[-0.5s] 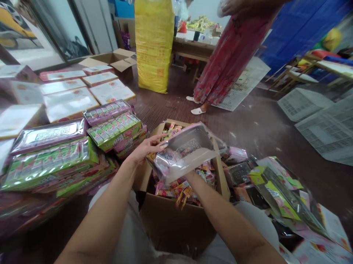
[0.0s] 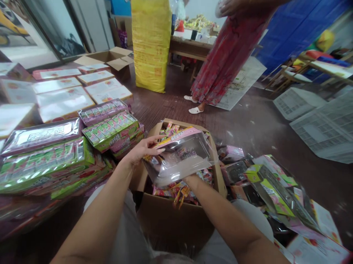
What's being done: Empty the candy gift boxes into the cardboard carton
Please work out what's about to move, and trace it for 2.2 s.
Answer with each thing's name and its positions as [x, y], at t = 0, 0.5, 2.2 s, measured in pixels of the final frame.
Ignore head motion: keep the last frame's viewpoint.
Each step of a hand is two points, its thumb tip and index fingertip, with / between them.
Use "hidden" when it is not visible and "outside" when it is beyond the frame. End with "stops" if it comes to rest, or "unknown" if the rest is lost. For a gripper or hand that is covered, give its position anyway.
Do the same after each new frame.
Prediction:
pink and yellow grapefruit candy box: [182, 155] [166, 147] [158, 152]
left hand: [163, 153]/[167, 138] [162, 148]/[159, 137] [149, 148]/[150, 141]

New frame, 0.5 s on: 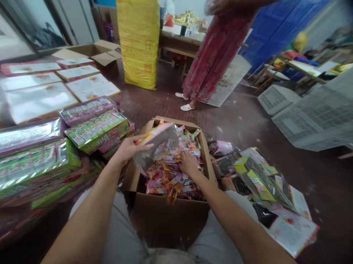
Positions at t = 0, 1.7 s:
pink and yellow grapefruit candy box: [157, 145] [149, 151]
left hand: [153, 146]/[149, 136] [138, 147]/[140, 140]
right hand: [177, 162]/[178, 156] [162, 160]/[156, 159]

